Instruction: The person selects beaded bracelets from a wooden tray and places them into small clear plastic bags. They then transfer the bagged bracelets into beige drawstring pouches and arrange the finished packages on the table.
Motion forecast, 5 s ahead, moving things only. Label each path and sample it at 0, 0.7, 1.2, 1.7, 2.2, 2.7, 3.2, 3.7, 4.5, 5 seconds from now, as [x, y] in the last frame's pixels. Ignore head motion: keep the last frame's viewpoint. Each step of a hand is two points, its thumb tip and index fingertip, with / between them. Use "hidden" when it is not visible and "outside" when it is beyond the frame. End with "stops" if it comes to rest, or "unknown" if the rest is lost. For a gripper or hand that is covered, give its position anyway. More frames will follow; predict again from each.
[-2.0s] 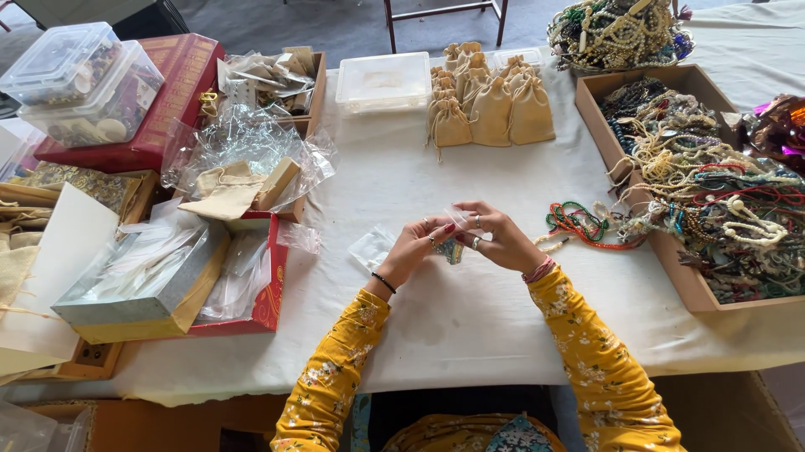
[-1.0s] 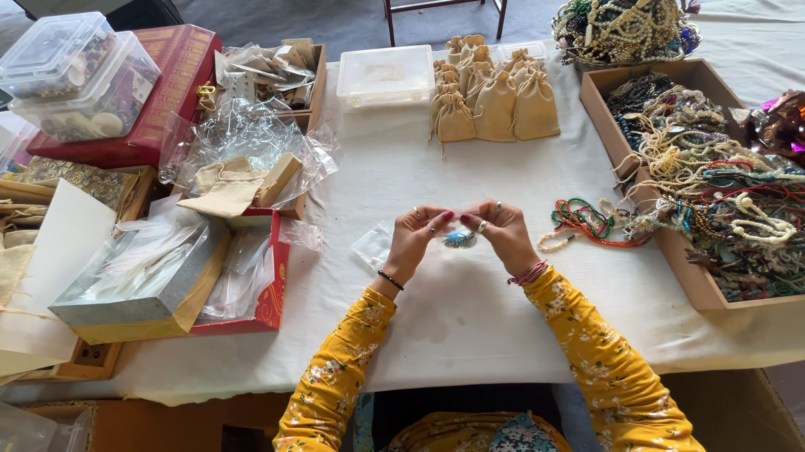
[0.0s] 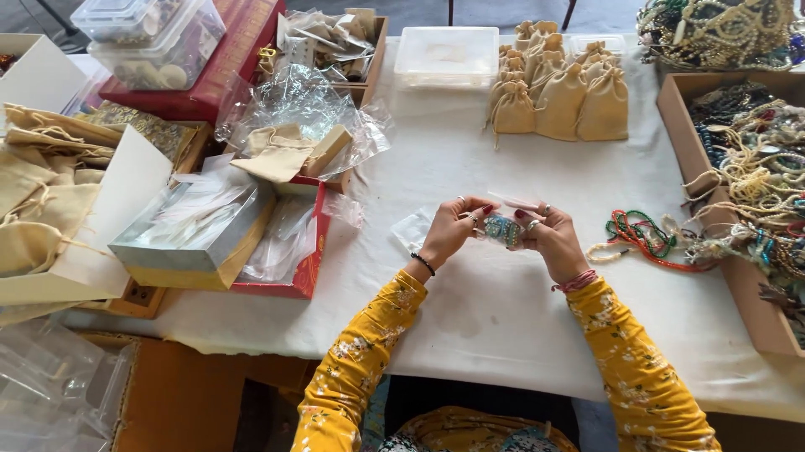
beige drawstring pouch: hidden hidden hidden hidden hidden hidden [338, 128] [503, 212] [517, 198] [511, 201]
beige drawstring pouch: hidden hidden hidden hidden hidden hidden [310, 169] [451, 205] [420, 208] [370, 204]
flat beige cloth pouch: [274, 158] [262, 162] [267, 91] [303, 154] [309, 161] [292, 150] stops
small empty clear zip bag: [413, 229] [413, 229] [413, 229] [413, 229] [413, 229] [413, 229] [413, 229] [413, 229] [428, 240] hidden
left hand: [484, 209]/[494, 207] [313, 154]/[316, 139] [230, 79]/[225, 80] [269, 120]/[257, 105] [294, 137]/[287, 140] [28, 245]/[23, 245] [272, 117]/[283, 125] [464, 162]/[443, 184] [442, 225]/[417, 195] [487, 207]/[471, 193]
right hand: [528, 223]/[512, 205] [525, 219]/[514, 210] [526, 223]/[514, 216] [521, 218]/[509, 210] [522, 222]/[510, 218] [517, 219]/[505, 216] [525, 222]/[510, 216] [529, 212]/[525, 200] [541, 200]/[535, 200] [533, 200]/[523, 199]

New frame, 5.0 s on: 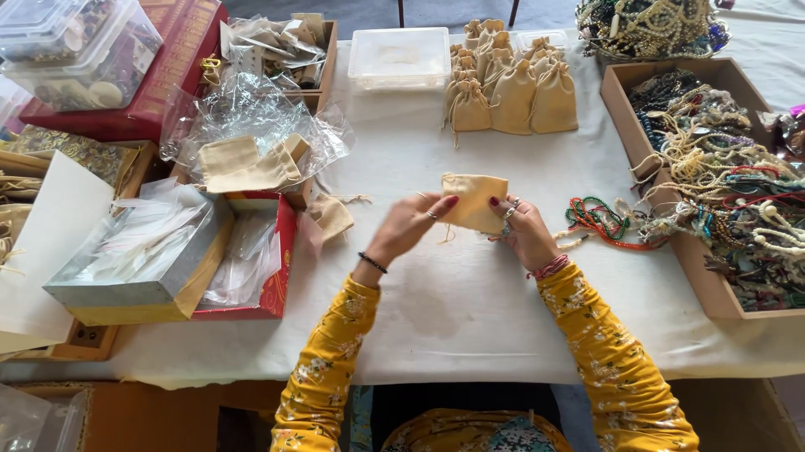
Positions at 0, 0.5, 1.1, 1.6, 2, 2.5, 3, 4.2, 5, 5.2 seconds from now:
small clear bag with blue bead bracelet: hidden [490, 205] [487, 210] [471, 223] [468, 227] [476, 230] [456, 219] hidden hidden hidden
beige drawstring pouch: [474, 202] [435, 186] [458, 202] [450, 205] [446, 214] [451, 206] [447, 218] [466, 228] [462, 213] [456, 213]
left hand: [451, 210]/[434, 196] [442, 201]/[424, 206] [450, 205]/[452, 204] [449, 222]/[449, 215] [449, 211]/[445, 208] [460, 216]/[459, 214] [449, 211]/[450, 208] [469, 231]/[471, 214] [422, 186]/[437, 203] [414, 184]/[438, 199]
right hand: [495, 200]/[486, 199] [509, 198]/[500, 190] [497, 211]/[488, 197] [482, 227]/[477, 201] [473, 235]/[463, 221] [469, 233]/[477, 216] [477, 237]/[455, 225] [479, 227]/[472, 220] [514, 201]/[514, 188] [488, 218]/[490, 195]

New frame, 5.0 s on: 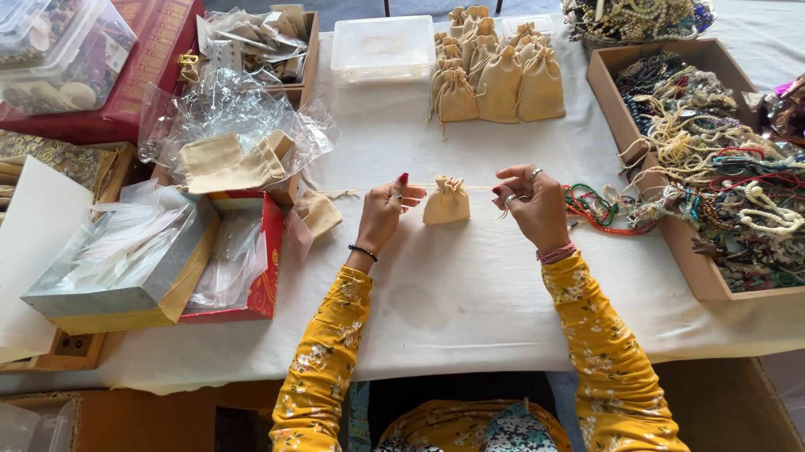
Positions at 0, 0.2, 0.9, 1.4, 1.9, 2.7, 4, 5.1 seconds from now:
beige drawstring pouch: [447, 202] [441, 202] [462, 105] [455, 97] stops
orange, green and white bead strands: [591, 208] [591, 208] [591, 208] [591, 208] [563, 205] [773, 158] hidden hidden
cream pearl bead strands: [769, 212] [769, 212] [769, 212] [769, 212] [769, 212] [769, 212] [719, 134] [716, 168]
left hand: [406, 177]/[422, 194] [398, 175]/[423, 190] [395, 170]/[419, 173] [406, 181]/[429, 184] [407, 178]/[425, 183] [412, 180]/[425, 186] [417, 182]/[430, 186] [682, 170]/[695, 156]
right hand: [499, 189]/[498, 175] [474, 207]/[475, 183] [480, 115]/[481, 101] [472, 117]/[486, 96] [581, 227]/[565, 201] outside [767, 106]/[762, 98] [728, 181]/[730, 160]

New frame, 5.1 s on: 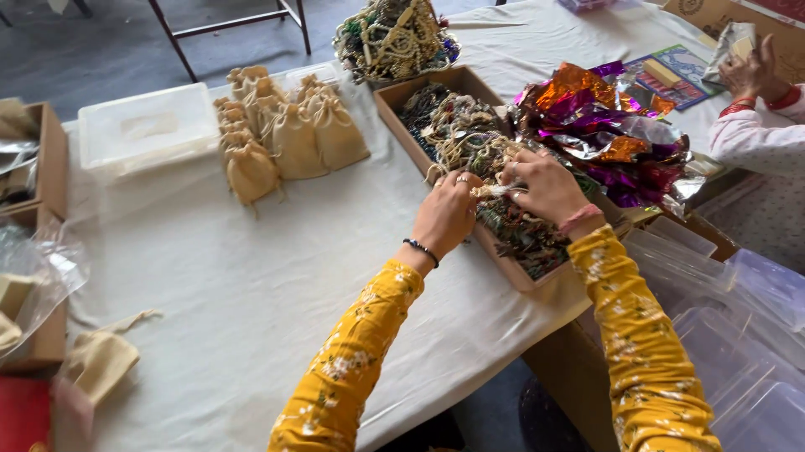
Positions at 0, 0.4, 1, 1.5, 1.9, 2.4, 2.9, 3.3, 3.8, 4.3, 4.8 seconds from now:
cream pearl bead strands: [496, 190] [540, 188] [510, 200] [524, 208] [501, 210] [515, 203] [498, 226] stops
amber and multicolored stone bead strand: hidden hidden hidden hidden hidden [522, 140] [507, 138] [486, 119] [290, 267] [268, 307] [271, 294]
left hand: [471, 197]/[477, 184] [509, 203]/[493, 175] [482, 208]/[480, 178] [479, 220]/[485, 202] [472, 244]/[488, 210] [459, 227]/[456, 192] [503, 186]/[482, 138] [438, 145]/[437, 141] [286, 251]/[294, 244] [265, 282]/[286, 256] [243, 251]/[248, 238]
right hand: [508, 195]/[505, 179] [569, 208]/[562, 193] [516, 179]/[500, 177] [534, 182]/[519, 179] [486, 169]/[479, 150] [539, 139]/[534, 133] [556, 96]/[552, 88] [567, 50]/[581, 46] [329, 242]/[312, 231] [279, 295]/[260, 266] [296, 303]/[269, 301]

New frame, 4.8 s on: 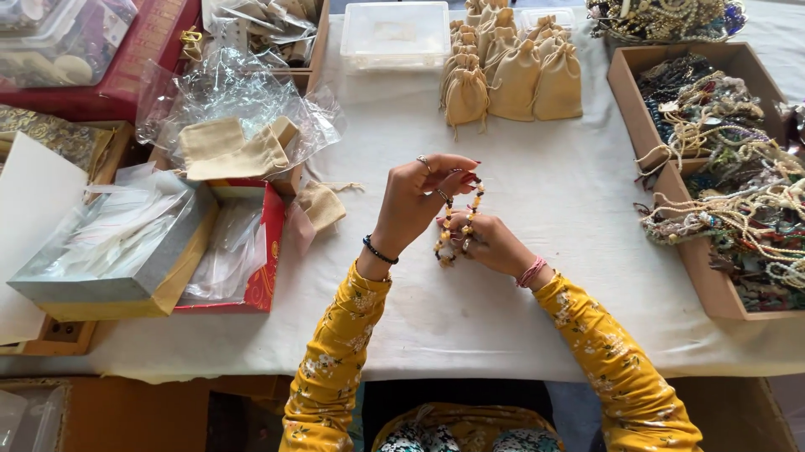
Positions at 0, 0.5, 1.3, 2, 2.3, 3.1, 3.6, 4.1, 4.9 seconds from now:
amber and multicolored stone bead strand: [458, 223] [457, 239] [461, 232] [472, 233] [471, 221] [481, 224] [480, 228] [486, 222] [478, 227]
left hand: [461, 174]/[470, 164] [464, 232]/[459, 211] [449, 217]/[451, 205] [470, 223]/[468, 216] [469, 196]/[467, 183] [452, 251]/[451, 244] [459, 247]/[460, 237] [481, 258]/[474, 251] [477, 215]/[483, 204]
right hand: [466, 242]/[444, 231] [474, 230]/[471, 217] [485, 216]/[478, 205] [497, 196]/[468, 210] [503, 186]/[456, 202] [492, 199]/[474, 194] [493, 200]/[475, 196] [494, 199]/[478, 198] [488, 202]/[466, 203]

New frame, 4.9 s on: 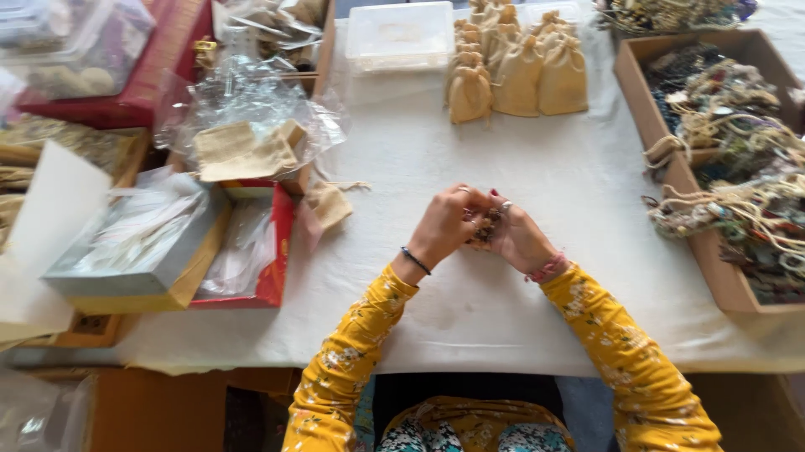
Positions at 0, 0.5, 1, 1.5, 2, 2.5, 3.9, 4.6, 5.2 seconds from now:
amber and multicolored stone bead strand: [487, 225] [476, 229] [480, 229] [494, 226] [493, 229] [501, 222] [459, 240] [448, 236] [445, 231]
clear plastic bag: hidden [323, 130] [368, 125] [433, 199] [432, 192] [455, 213] [452, 231] [440, 226] [442, 224]
left hand: [484, 213]/[490, 201] [376, 151]/[365, 141] [349, 147]/[311, 142] [442, 219]/[442, 215] [474, 228]/[459, 218] [453, 208]/[451, 215] [448, 206]/[448, 220] [443, 205]/[441, 218] [430, 193]/[431, 190]
right hand: [497, 200]/[474, 201] [476, 215]/[460, 212] [483, 210]/[464, 210] [497, 201]/[482, 206] [477, 223]/[473, 227] [489, 207]/[485, 209] [482, 225]/[468, 212] [488, 221]/[487, 218] [467, 236]/[458, 230]

